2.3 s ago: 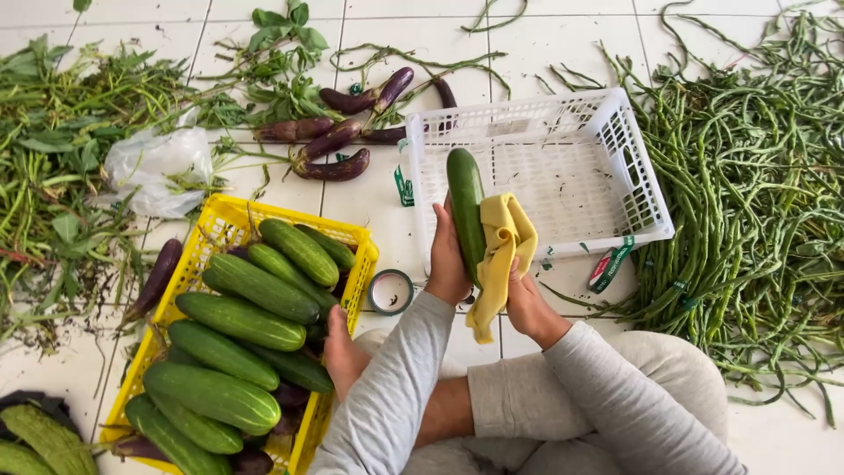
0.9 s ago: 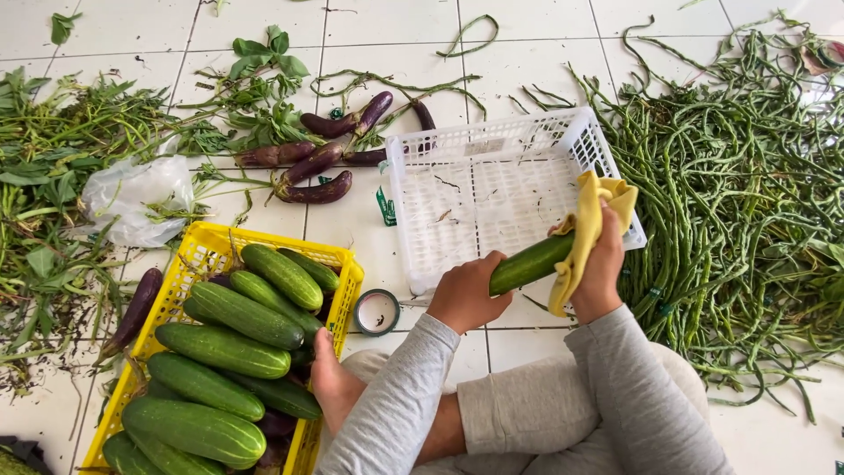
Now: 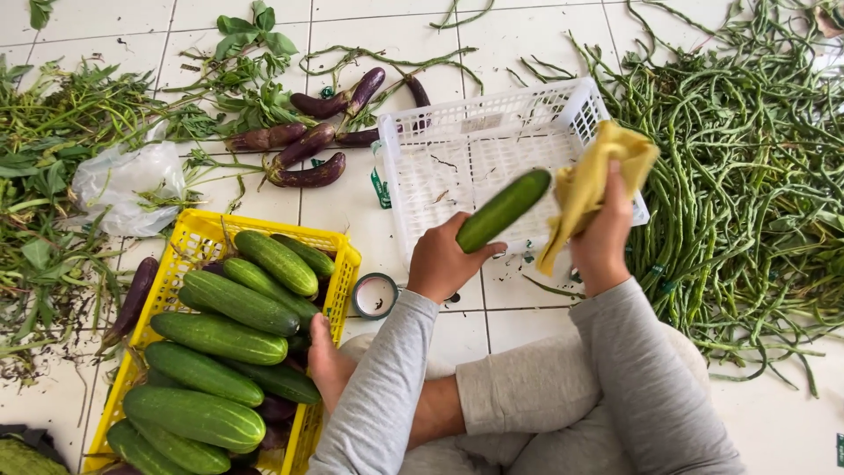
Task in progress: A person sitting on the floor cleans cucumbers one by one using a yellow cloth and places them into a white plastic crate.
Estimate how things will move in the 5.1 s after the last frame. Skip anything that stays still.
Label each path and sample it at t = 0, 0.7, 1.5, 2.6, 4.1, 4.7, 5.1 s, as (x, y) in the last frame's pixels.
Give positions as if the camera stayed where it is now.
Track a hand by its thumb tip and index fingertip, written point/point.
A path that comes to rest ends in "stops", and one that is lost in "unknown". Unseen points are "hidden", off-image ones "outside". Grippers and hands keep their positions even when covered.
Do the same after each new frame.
green cucumber: (504, 210) (451, 167) (459, 202) (454, 186) (452, 187) (488, 197) (515, 234)
yellow cloth: (596, 185) (499, 239) (524, 215) (479, 236) (508, 222) (504, 215) (550, 206)
left hand: (500, 246)/(477, 230) (454, 213)/(427, 191) (475, 208)/(406, 160) (430, 192)/(449, 172) (472, 209)/(443, 172) (489, 229)/(467, 188) (508, 266)/(488, 216)
right hand: (617, 155)/(598, 159) (490, 224)/(496, 235) (521, 194)/(518, 203) (481, 231)/(468, 241) (504, 196)/(504, 204) (503, 207)/(490, 211) (564, 170)/(551, 181)

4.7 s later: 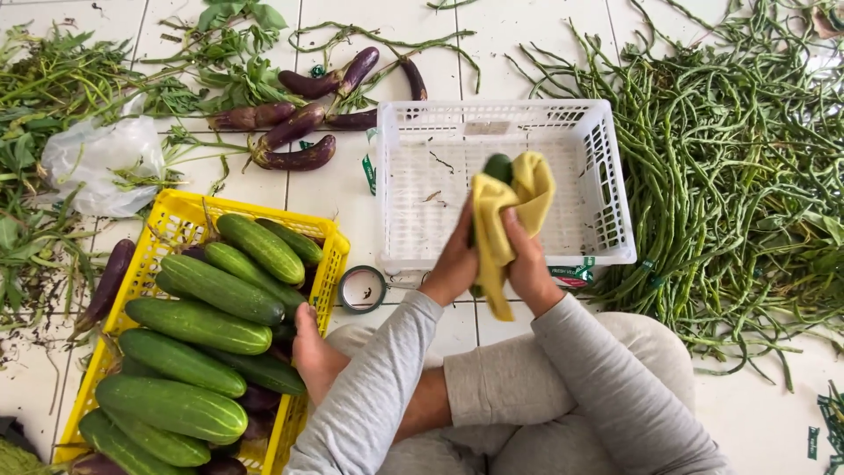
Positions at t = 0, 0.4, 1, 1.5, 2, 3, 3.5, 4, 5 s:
green cucumber: (493, 198) (519, 237) (513, 242) (519, 213) (476, 204) (504, 260) (507, 256) (515, 243) (441, 187)
yellow cloth: (509, 218) (557, 210) (570, 196) (585, 192) (554, 202) (547, 205) (542, 216) (559, 211) (481, 243)
left hand: (493, 231)/(471, 188) (512, 270)/(492, 217) (514, 269)/(507, 240) (516, 253)/(503, 236) (477, 215)/(441, 176) (535, 261)/(513, 197) (512, 273)/(508, 233) (506, 269)/(500, 235) (475, 212)/(440, 168)
right hand: (509, 210)/(494, 212) (573, 173)/(558, 184) (552, 175)/(582, 175) (622, 165)/(597, 165) (558, 173)/(550, 189) (563, 163)/(531, 178) (531, 177)/(539, 197) (564, 169)/(563, 182) (486, 215)/(477, 224)

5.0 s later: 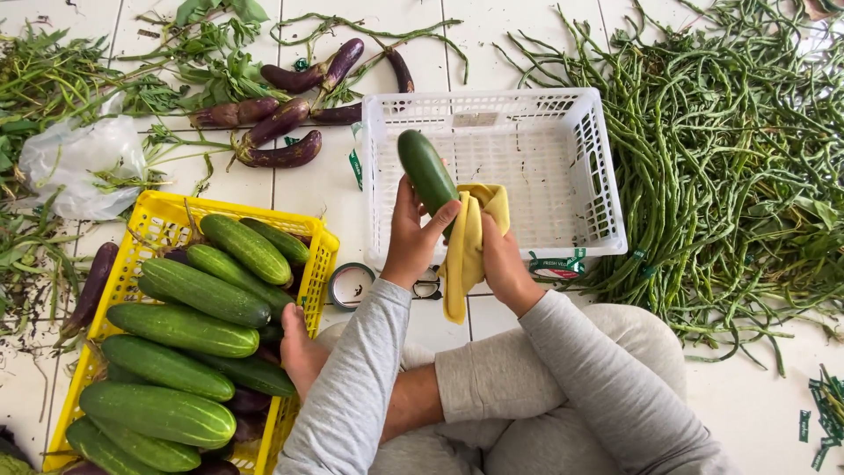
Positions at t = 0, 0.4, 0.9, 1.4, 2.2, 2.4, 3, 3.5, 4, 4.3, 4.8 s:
green cucumber: (430, 181) (439, 208) (486, 260) (458, 210) (503, 236) (492, 234) (491, 238) (487, 234) (479, 238) (479, 229) (468, 231)
yellow cloth: (472, 237) (497, 227) (522, 195) (470, 210) (542, 199) (530, 203) (534, 201) (530, 203) (530, 204) (518, 202) (501, 204)
left hand: (464, 207)/(428, 161) (423, 184)/(441, 177) (501, 229)/(489, 180) (467, 215)/(447, 169) (499, 263)/(488, 247) (491, 264)/(474, 240) (494, 273)/(485, 258) (479, 263)/(470, 243) (481, 259)/(479, 235) (470, 249)/(465, 225) (465, 251)/(457, 230)
right hand: (477, 209)/(468, 218) (500, 200)/(494, 199) (521, 183)/(519, 187) (460, 222)/(458, 225) (552, 157)/(543, 176) (536, 166)/(530, 183) (540, 163)/(526, 184) (525, 175)/(524, 172) (510, 192)/(539, 176) (514, 179)/(522, 187) (481, 193)/(494, 195)

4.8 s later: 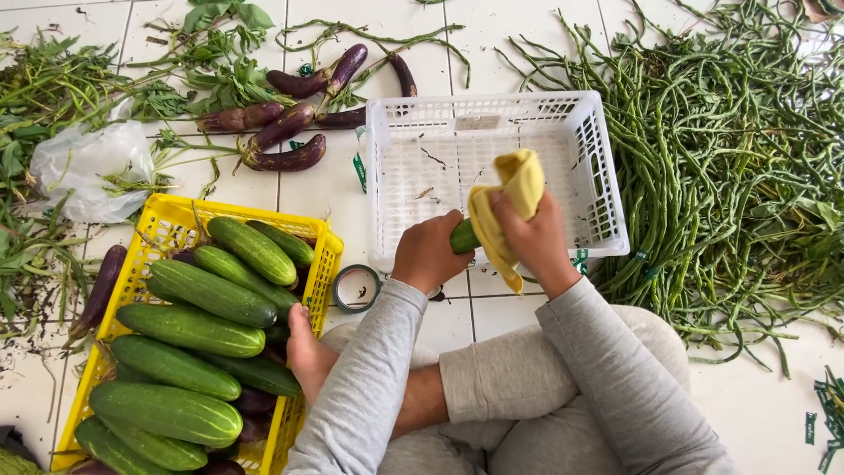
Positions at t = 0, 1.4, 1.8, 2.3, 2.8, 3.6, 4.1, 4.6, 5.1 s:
green cucumber: (472, 234) (449, 187) (450, 177) (411, 190) (509, 238) (502, 240) (495, 192) (533, 282) (544, 465)
yellow cloth: (505, 207) (495, 227) (492, 228) (519, 214) (535, 213) (528, 208) (494, 232) (549, 290) (609, 414)
left hand: (469, 254)/(461, 233) (450, 197)/(452, 180) (477, 215)/(470, 192) (433, 182)/(422, 184) (500, 238)/(503, 205) (497, 240)/(501, 213) (479, 236)/(478, 191) (512, 319)/(512, 262) outside
right hand: (485, 196)/(498, 198) (504, 206)/(490, 211) (506, 206)/(492, 209) (532, 194)/(519, 196) (542, 181)/(532, 165) (532, 165)/(515, 169) (495, 208)/(488, 217) (560, 271)/(524, 245) (647, 411)/(595, 371)

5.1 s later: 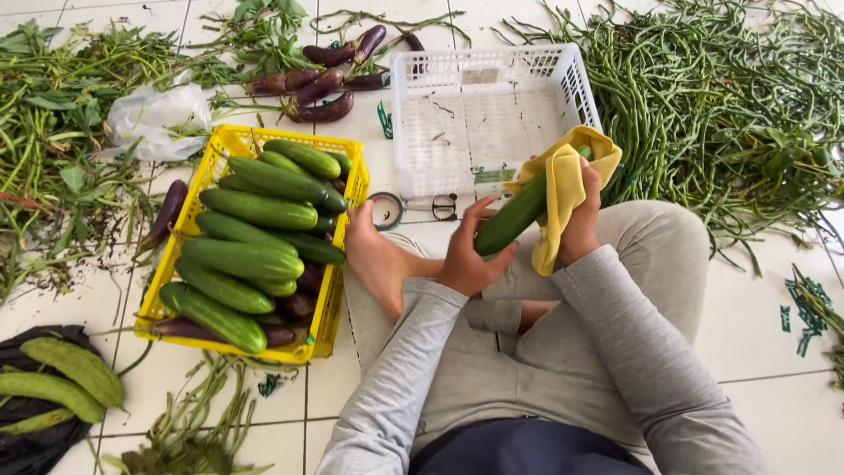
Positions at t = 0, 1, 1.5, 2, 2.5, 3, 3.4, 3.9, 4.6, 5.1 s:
green cucumber: (522, 208) (466, 276) (521, 313) (525, 317) (515, 291) (547, 257) (529, 268) (504, 239) (533, 278) (533, 245)
yellow cloth: (567, 185) (543, 292) (609, 276) (621, 265) (591, 245) (571, 210) (544, 220) (531, 233) (560, 218) (578, 231)
left hand: (517, 245)/(497, 198) (501, 291)/(416, 245) (539, 326)/(475, 251) (537, 321)/(502, 258) (528, 291)/(507, 255) (563, 260)/(544, 224) (530, 257)/(525, 227) (468, 225)/(486, 205) (538, 256)/(543, 242) (460, 232)/(519, 217)
right hand: (588, 165)/(559, 161) (552, 284)/(540, 269) (599, 272)/(585, 260) (614, 253)/(598, 245) (616, 231)/(602, 226) (606, 214)/(578, 196) (541, 224)/(546, 208) (550, 234)/(527, 237) (570, 219)/(571, 207) (596, 216)/(585, 215)

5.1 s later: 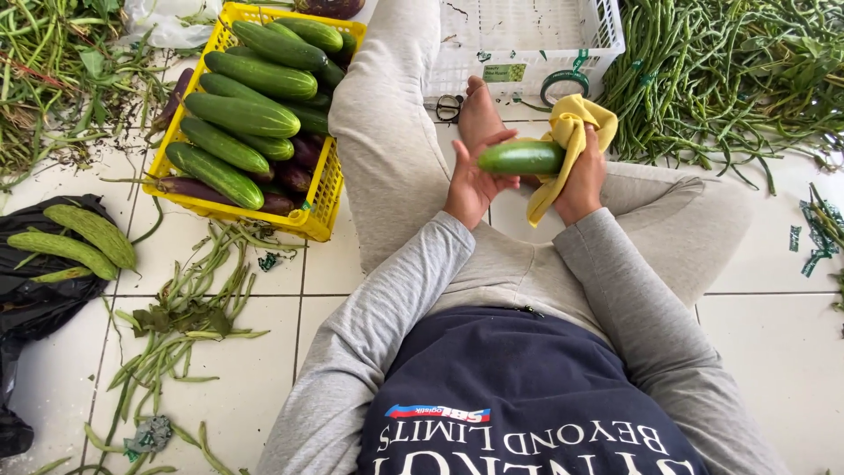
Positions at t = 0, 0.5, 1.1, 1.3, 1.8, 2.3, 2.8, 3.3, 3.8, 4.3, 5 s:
green cucumber: (524, 158) (476, 137) (519, 161) (527, 146) (542, 171) (549, 165) (540, 170) (541, 175) (538, 178) (537, 178) (526, 177)
yellow cloth: (571, 145) (522, 156) (580, 127) (605, 124) (584, 134) (589, 130) (580, 134) (581, 137) (575, 137) (572, 140) (566, 127)
left hand: (448, 141)/(509, 128) (488, 138)/(481, 125) (541, 187)/(492, 124) (526, 163)/(473, 121) (530, 201)/(526, 194) (532, 204)/(525, 195) (526, 206)/(519, 200) (530, 206)/(522, 201) (533, 204)/(521, 193) (528, 204)/(517, 190) (528, 203)/(520, 167)
right hand: (590, 125)/(580, 129) (532, 146)/(531, 139) (588, 110)/(592, 112) (611, 108)/(616, 110) (602, 121)/(596, 114) (608, 111)/(589, 112) (593, 121)/(588, 123) (591, 119)/(587, 118) (581, 115)/(581, 118) (575, 121)/(574, 124) (563, 117)/(573, 106)

